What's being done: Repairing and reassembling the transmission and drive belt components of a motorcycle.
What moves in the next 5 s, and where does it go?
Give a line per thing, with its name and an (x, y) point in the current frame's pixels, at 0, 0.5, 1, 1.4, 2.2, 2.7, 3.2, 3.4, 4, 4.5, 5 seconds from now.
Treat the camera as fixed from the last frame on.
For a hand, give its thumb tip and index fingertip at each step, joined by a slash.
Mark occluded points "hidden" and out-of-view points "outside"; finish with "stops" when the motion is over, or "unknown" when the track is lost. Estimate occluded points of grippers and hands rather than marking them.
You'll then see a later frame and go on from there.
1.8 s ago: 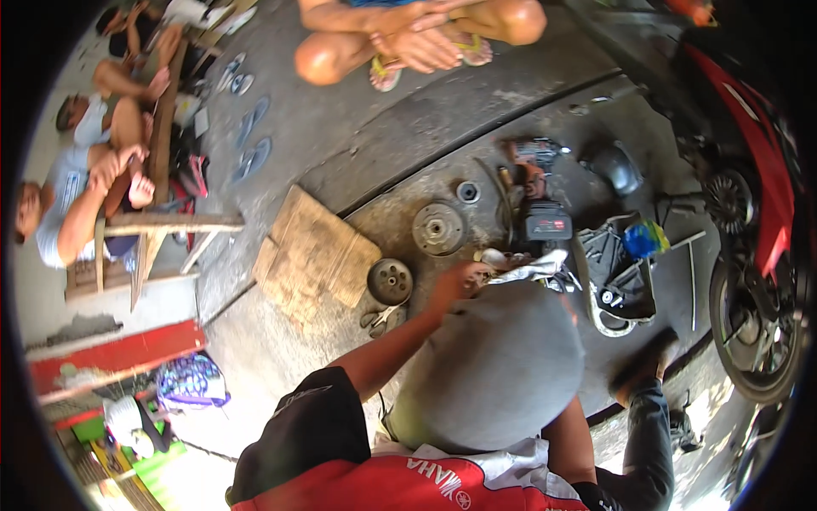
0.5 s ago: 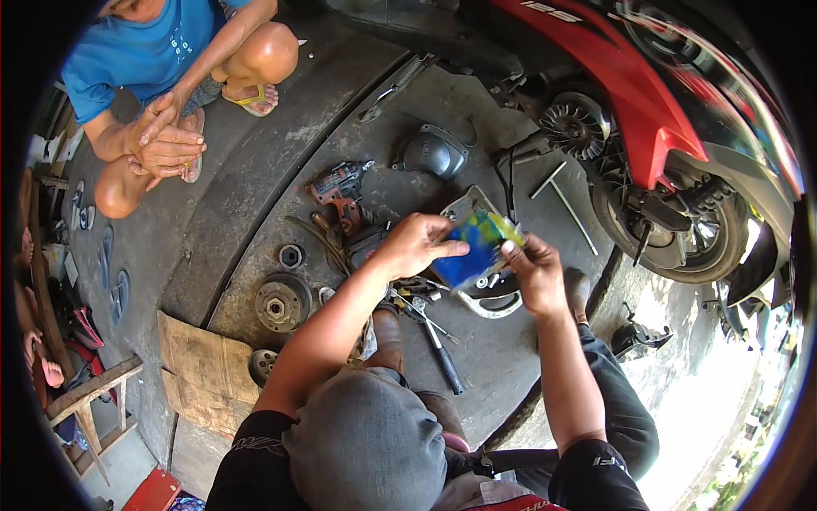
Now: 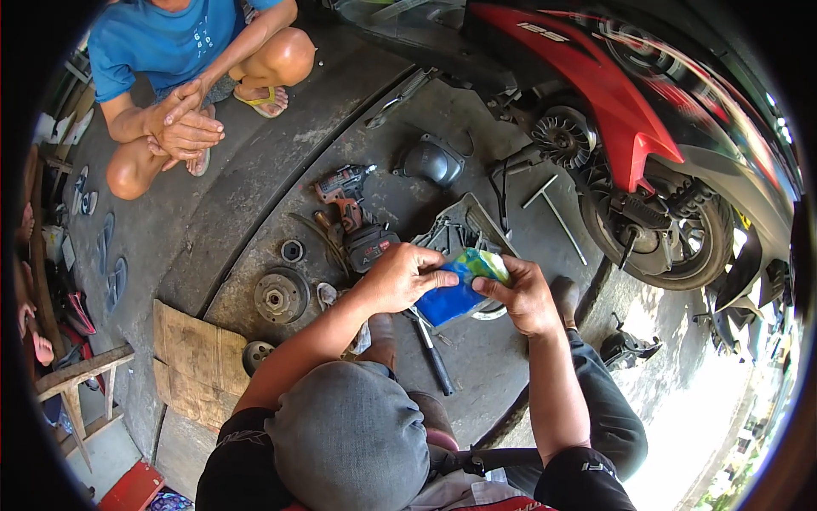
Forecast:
blue and green grease packet: (457, 287) (441, 300) (426, 299) (423, 305) (413, 318) (449, 288) (474, 251) stops
dirty white rag: (360, 337) (360, 337) (360, 337) (360, 337) (360, 337) (360, 337) (356, 300) (357, 311) stops
metal driven pulley and clutch assembly: (280, 296) (280, 296) (280, 296) (280, 296) (280, 296) (280, 296) (280, 296) (280, 296) (301, 295) (350, 288) (341, 283)
left hand: (458, 283)/(435, 284) (450, 280)/(434, 285) (435, 272)/(428, 276) (435, 279)/(430, 278) (435, 283)/(427, 294) (401, 247)/(409, 247) (351, 321)/(349, 315) (324, 308)/(318, 282) (259, 301)/(282, 274) (326, 313)/(322, 227) (322, 316)/(305, 229)
right hand: (474, 283)/(475, 275) (458, 281)/(460, 278) (446, 279)/(448, 276) (443, 285)/(441, 278) (440, 295)/(435, 285) (483, 275)/(492, 261) (530, 268)/(545, 256) (535, 267)/(552, 250) (400, 337)/(408, 291) (367, 368)/(390, 280) (339, 373)/(368, 281)

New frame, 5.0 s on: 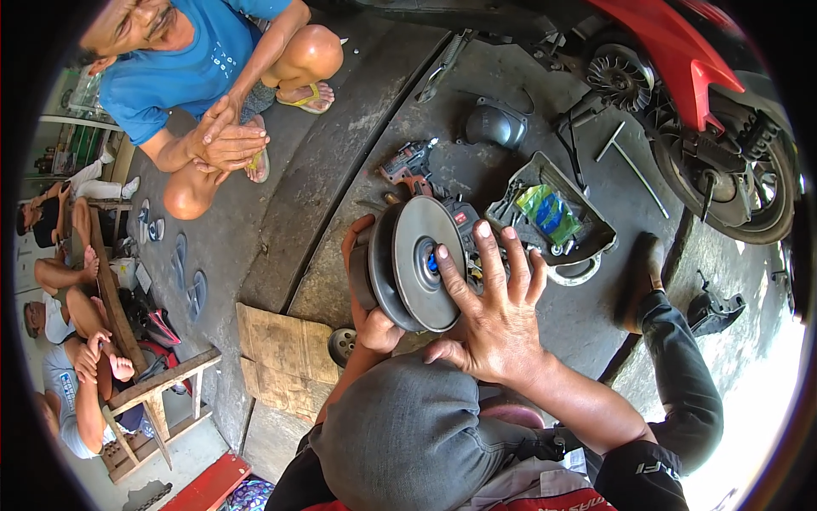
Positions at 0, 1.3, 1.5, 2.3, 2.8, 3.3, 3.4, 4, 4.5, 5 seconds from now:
metal driven pulley and clutch assembly: (411, 264) (406, 261) (406, 262) (408, 267) (407, 264) (383, 284) (384, 282) (396, 285) (383, 235) (629, 340)
black toothed drive belt: hidden hidden hidden hidden hidden hidden hidden outside (548, 285) (671, 346)
left hand: (392, 302)/(367, 215) (359, 286)/(379, 228) (348, 283)/(382, 236) (375, 292)/(377, 239) (363, 285)/(382, 246) (391, 292)/(361, 273) (392, 293)/(358, 271) (411, 297)/(377, 266) (400, 296)/(336, 161) (638, 384)/(628, 252)
right hand: (415, 358)/(439, 259) (436, 340)/(434, 252) (453, 341)/(432, 267) (425, 342)/(438, 266) (460, 301)/(426, 268) (506, 164)/(515, 138) (482, 105)/(493, 83) outside (578, 333)/(547, 142) (705, 349)/(730, 230)

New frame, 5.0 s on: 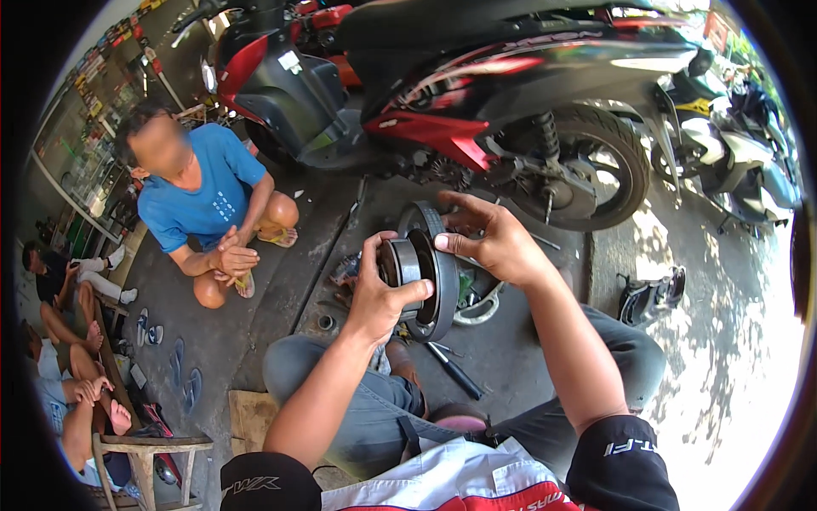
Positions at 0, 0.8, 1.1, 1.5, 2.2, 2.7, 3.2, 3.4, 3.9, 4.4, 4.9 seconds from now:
metal driven pulley and clutch assembly: (415, 271) (527, 286) (498, 258) (486, 250) (514, 242) (517, 243) (515, 238) (521, 233) (521, 235) (525, 238) (538, 236)
black toothed drive belt: (438, 262) (487, 219) (456, 203) (456, 191) (480, 192) (513, 205) (514, 202) (519, 200) stops
left hand: (430, 288)/(396, 236) (533, 305)/(524, 269) (497, 267)/(479, 232) (436, 174)/(412, 162) (487, 214)/(486, 213) (494, 214)/(503, 220) (491, 212)/(508, 212) (490, 208)/(507, 209) (490, 204)/(507, 205) (488, 201)/(508, 210) (503, 199)/(518, 201)
right hand: (437, 244)/(451, 199) (559, 278)/(530, 275) (529, 255)/(501, 251) (516, 242)/(484, 243) (547, 246)/(517, 238) (552, 240)/(529, 233) (539, 241)/(541, 250) (515, 250)/(550, 247) (512, 255)/(547, 254) (518, 259)/(549, 254) (530, 256)/(560, 242)

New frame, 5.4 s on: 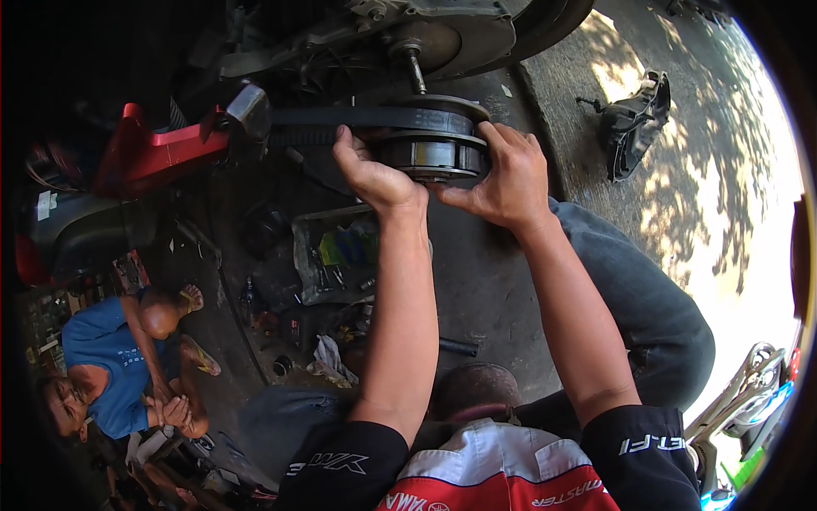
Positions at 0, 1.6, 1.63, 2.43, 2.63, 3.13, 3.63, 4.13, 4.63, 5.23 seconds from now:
dirty white rag: (329, 362) (329, 362) (329, 362) (331, 350) (341, 352) (291, 370) (277, 335) (318, 357) (335, 364) (335, 364)
metal driven pulley and clutch assembly: (434, 141) (425, 73) stops
black toothed drive belt: (364, 120) hidden hidden hidden hidden (356, 75) stops
round clutch bell with holes: hidden hidden hidden (352, 433) (350, 423) (277, 389) (277, 369) (263, 387) (259, 332) (444, 144)
left hand: (327, 127)/(366, 101) (290, 291)/(283, 274) (274, 315)/(268, 302) (345, 442)/(326, 453) (373, 424)/(328, 417) (274, 415)/(265, 385) (243, 383)/(264, 338) (296, 398)/(241, 366) (274, 357)/(224, 314) (302, 425)/(278, 378)
right hand: (441, 181)/(478, 121) (387, 269)/(397, 270) (367, 308)/(376, 306) (343, 333)/(340, 323) (373, 345)/(372, 340) (288, 370)/(280, 362) (289, 362)/(272, 340) (312, 340)/(303, 340) (294, 326)/(263, 299) (392, 138)/(493, 122)

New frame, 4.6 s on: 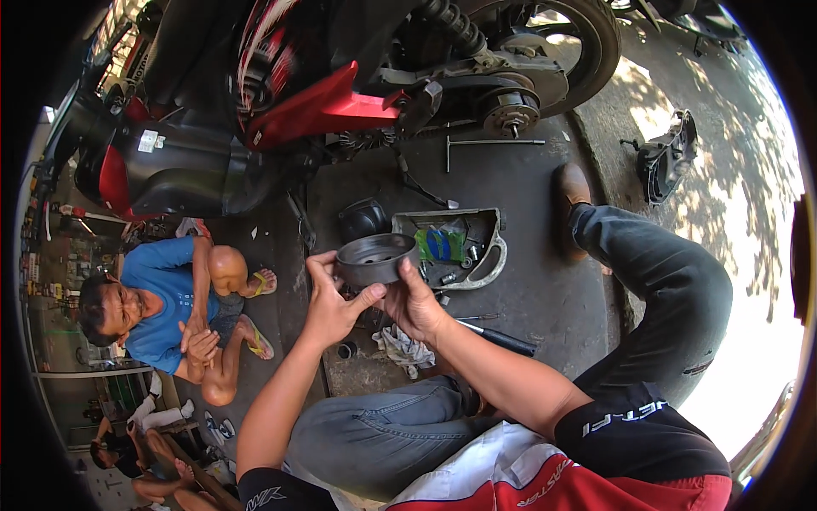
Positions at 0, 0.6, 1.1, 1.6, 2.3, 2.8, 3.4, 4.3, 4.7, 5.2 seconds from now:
round clutch bell with holes: (377, 259) (527, 143) (521, 113) (505, 117) stops
left hand: (379, 287)/(336, 253) (378, 368)/(364, 325) (377, 350)/(362, 312) (343, 334)/(325, 304) (369, 358)/(364, 340) (265, 363)/(253, 353) (229, 421)/(214, 387) (304, 408)/(274, 362) (307, 421)/(279, 367) (324, 429)/(296, 366)
right hand: (408, 258)/(373, 250) (491, 145)/(554, 146) (478, 133)/(547, 115) (546, 112)/(518, 121) (475, 243)/(484, 238) (470, 268)/(474, 253) (489, 191)/(483, 187) (467, 217)/(478, 209) (445, 277)/(431, 278) (436, 280)/(431, 277)

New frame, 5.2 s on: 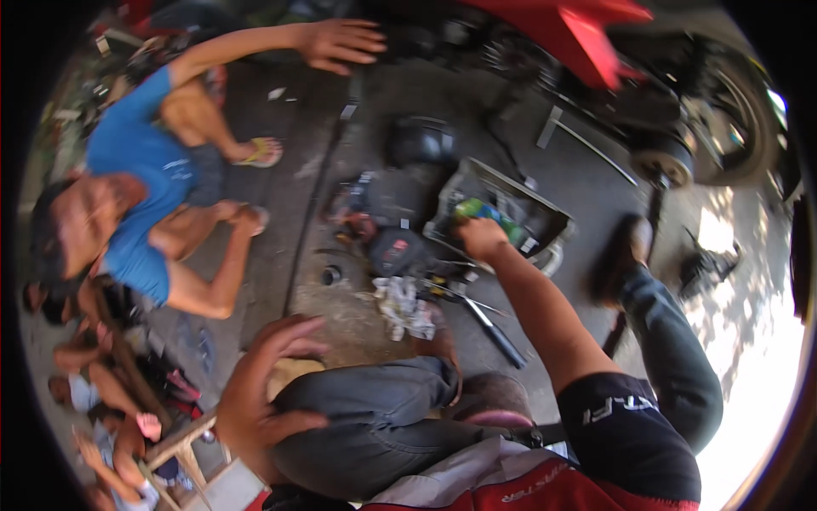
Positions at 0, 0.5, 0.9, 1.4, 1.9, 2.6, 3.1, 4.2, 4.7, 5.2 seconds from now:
small metal nut: hidden (594, 229) (656, 184) stops
left hand: (334, 430)/(310, 322) (329, 395)/(301, 308) (320, 373)/(289, 305) (316, 372)/(288, 306) (320, 382)/(293, 307) (322, 387)/(294, 309) (321, 387)/(293, 308) (321, 385)/(295, 307) (322, 385)/(296, 308) (310, 367)/(297, 296)
right hand: (471, 245)/(465, 238) (595, 229)/(593, 224) (651, 196)/(652, 199) (649, 182)/(644, 192) (657, 181)/(642, 195) (650, 185)/(652, 196) (665, 191)/(645, 185) (662, 189)/(650, 191) (665, 188)/(648, 185) (665, 190)/(648, 183)

